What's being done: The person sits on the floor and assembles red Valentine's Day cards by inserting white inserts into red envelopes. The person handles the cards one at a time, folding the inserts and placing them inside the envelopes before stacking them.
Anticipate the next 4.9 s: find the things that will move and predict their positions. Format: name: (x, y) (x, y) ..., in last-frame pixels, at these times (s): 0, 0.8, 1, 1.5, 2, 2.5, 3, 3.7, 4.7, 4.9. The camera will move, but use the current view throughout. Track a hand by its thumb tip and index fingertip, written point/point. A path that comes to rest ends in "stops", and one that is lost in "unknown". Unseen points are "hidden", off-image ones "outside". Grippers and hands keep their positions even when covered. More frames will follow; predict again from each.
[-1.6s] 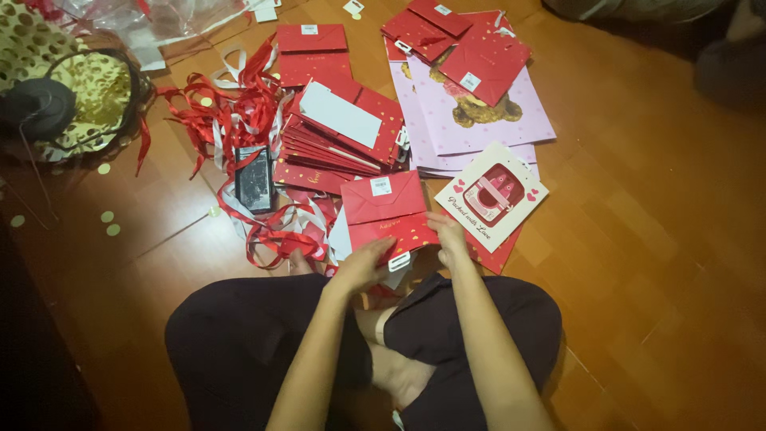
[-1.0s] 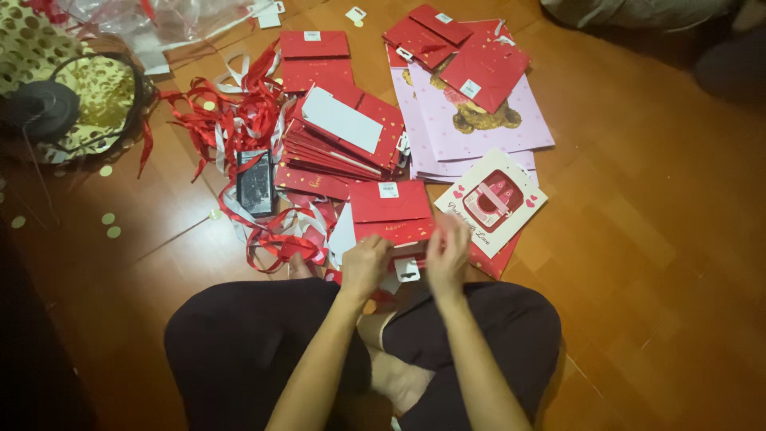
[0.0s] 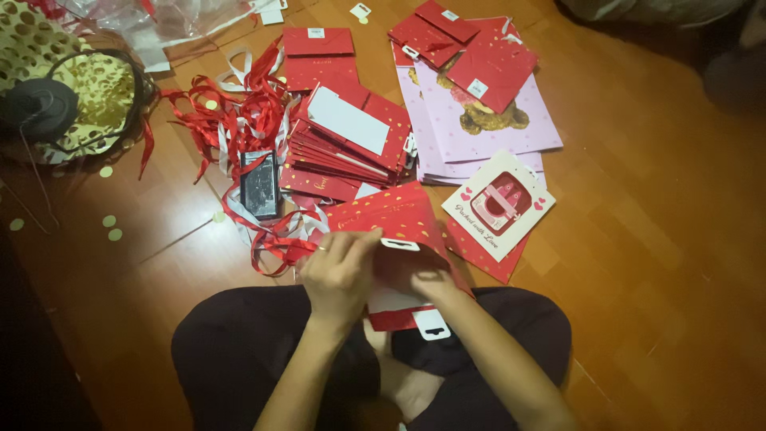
red Valentine's gift bag: (393, 249) (383, 240) (381, 231) (389, 242) (410, 266) (401, 234) (399, 236) (392, 240) (397, 244) (394, 236)
stack of small white inserts: (348, 120) (343, 103) (342, 108) (439, 143) (427, 254) hidden hidden hidden (498, 222) (453, 251)
left hand: (366, 243)/(376, 230) (350, 229)/(352, 212) (353, 234)/(359, 207) (369, 228)/(376, 211) (394, 245)/(402, 234) (400, 262)/(411, 250) (383, 245)/(390, 232) (375, 230)/(380, 218) (371, 240)/(381, 226) (372, 244)/(383, 229)
right hand: (372, 260)/(375, 250) (363, 143)/(381, 107) (356, 147)/(378, 102) (436, 172)/(436, 154) (450, 272)/(442, 269) (404, 239)/(403, 232) (389, 241)/(393, 230) (414, 259)/(404, 245) (551, 209)/(566, 194) (433, 260)/(427, 250)

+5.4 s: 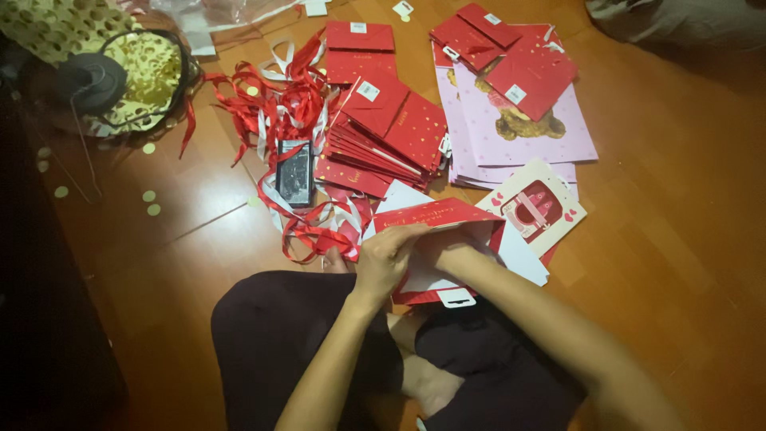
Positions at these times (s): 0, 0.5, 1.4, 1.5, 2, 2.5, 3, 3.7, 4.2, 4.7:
red Valentine's gift bag: (436, 245) (444, 253) (438, 244) (440, 244) (434, 220) (452, 225) (439, 218) (438, 214) (420, 215) (422, 211)
left hand: (413, 238)/(422, 227) (397, 240)/(417, 217) (404, 240)/(425, 218) (409, 239)/(427, 221) (395, 220)/(385, 192) (424, 252)/(399, 183) (417, 227)/(409, 204) (419, 225)/(404, 201) (401, 214)/(384, 202) (406, 214)/(385, 205)
right hand: (421, 247)/(423, 240) (398, 245)/(398, 238) (425, 247)/(423, 238) (417, 252)/(414, 243) (471, 234)/(467, 205) (481, 233)/(515, 188) (458, 222)/(462, 215) (452, 227)/(455, 212) (442, 228)/(447, 214) (446, 221)/(446, 217)

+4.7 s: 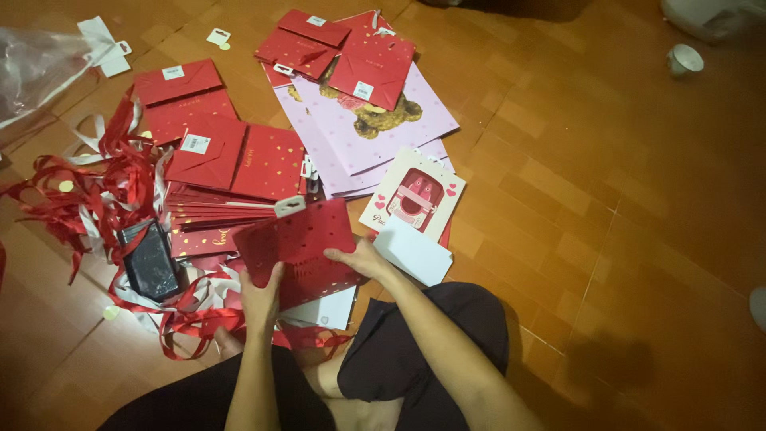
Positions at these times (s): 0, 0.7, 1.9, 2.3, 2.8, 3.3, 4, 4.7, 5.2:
red Valentine's gift bag: (299, 251) (300, 221) (294, 231) (269, 237) (364, 164) (392, 202) stops
red Valentine's gift bag: (237, 158) (237, 158) (237, 158) (237, 158) (237, 158) (237, 158) (222, 157) (273, 266) (274, 264)
left hand: (279, 264)/(258, 260) (262, 269)/(264, 258) (276, 263)/(276, 257) (266, 267)/(273, 257) (291, 270)/(291, 266) (318, 300)/(300, 266) (324, 291)/(296, 259) (325, 307)/(298, 267) (320, 301)/(309, 270)
right hand: (326, 253)/(332, 244) (358, 226)/(349, 211) (334, 247)/(340, 222) (318, 297)/(346, 248) (415, 217)/(418, 212) (358, 224)/(361, 209) (277, 200)/(272, 191) (326, 269)/(335, 244) (340, 248)/(342, 238)

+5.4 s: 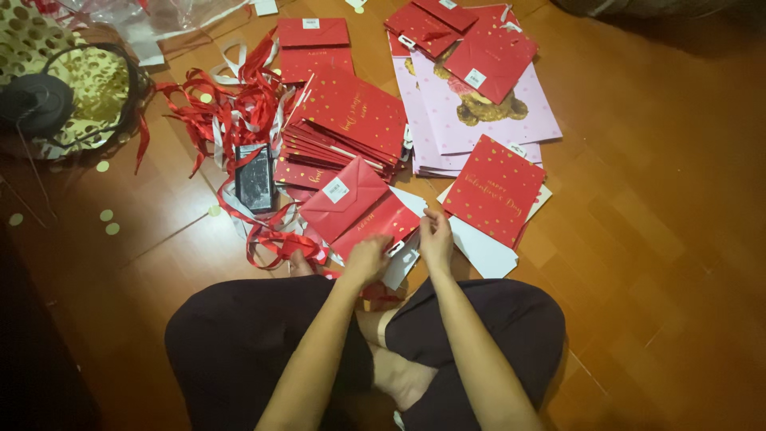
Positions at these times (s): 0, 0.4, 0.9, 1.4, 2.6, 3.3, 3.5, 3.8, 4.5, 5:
red Valentine's gift bag: (359, 213) (364, 208) (391, 196) (385, 203) (375, 190) (370, 193) (370, 194) (374, 190) (384, 184) (386, 187)
large white cardboard insert: (408, 206) hidden hidden hidden hidden hidden hidden (423, 271) (395, 207) hidden
left hand: (387, 254)/(389, 242) (377, 236)/(377, 234) (406, 232)/(412, 216) (374, 207)/(384, 186) (367, 205)/(380, 165) (371, 209)/(384, 174) (372, 209)/(385, 175) (389, 218)/(389, 181) (358, 206)/(358, 202) (357, 206)/(364, 197)
right hand: (424, 216)/(426, 212) (390, 239)/(389, 235) (371, 257)/(361, 237) (375, 226)/(375, 216) (384, 255)/(393, 239) (388, 275)/(385, 254) (418, 270)/(408, 259) (432, 239)/(425, 225) (439, 204)/(429, 194) (386, 198)/(384, 192)

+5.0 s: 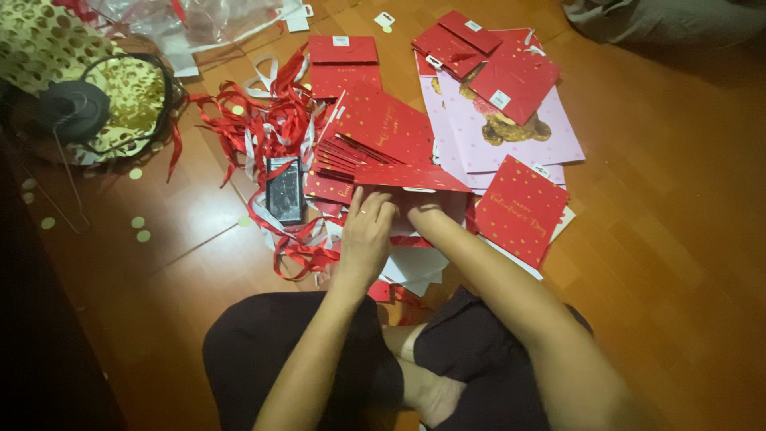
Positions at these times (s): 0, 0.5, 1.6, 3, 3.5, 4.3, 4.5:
red Valentine's gift bag: (410, 201) (406, 202) (396, 199) (404, 222) (406, 222) (396, 239) (394, 235)
left hand: (385, 220)/(393, 211) (388, 223)/(397, 189) (399, 215)/(390, 181) (391, 211)/(369, 195) (356, 204)/(362, 192) (356, 231)/(359, 225) (362, 229)/(365, 224)
right hand: (403, 210)/(401, 203) (394, 201)/(391, 184) (402, 232)/(401, 214) (433, 220)/(440, 208) (431, 224)/(444, 204) (445, 231)/(441, 214) (445, 234)/(438, 218)

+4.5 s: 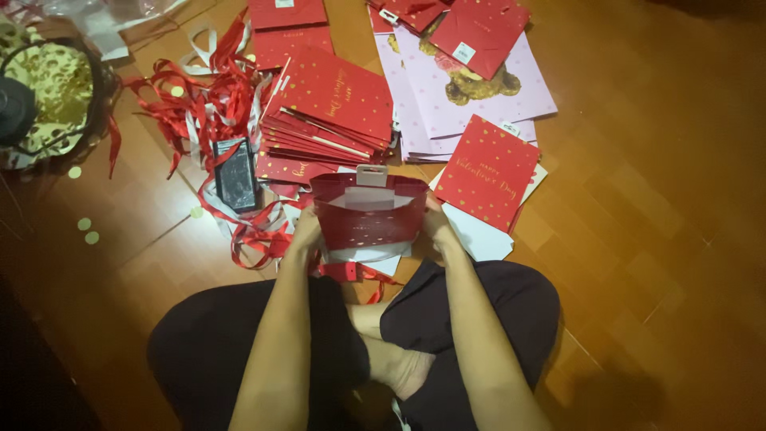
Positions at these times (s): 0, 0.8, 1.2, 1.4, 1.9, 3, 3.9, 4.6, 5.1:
red Valentine's gift bag: (369, 212) (369, 188) (371, 184) (381, 171) (487, 176) stops
red Valentine's gift bag: (339, 93) (339, 93) (339, 93) (339, 93) (339, 93) (326, 92) (375, 172) (374, 174) (374, 181)
left hand: (334, 209)/(337, 203) (308, 198)/(319, 201) (341, 201)/(323, 195) (350, 196)/(325, 177) (360, 222)/(350, 184) (364, 200)/(343, 167) (392, 238)/(394, 209) (371, 222)/(371, 214) (380, 218)/(382, 202)
right hand: (420, 208)/(412, 191) (434, 187)/(419, 194) (405, 202)/(413, 193) (416, 196)/(425, 177) (520, 177)/(536, 167) (376, 127)/(374, 119) (422, 192)/(416, 187) (425, 191)/(432, 179) (400, 230)/(396, 231)

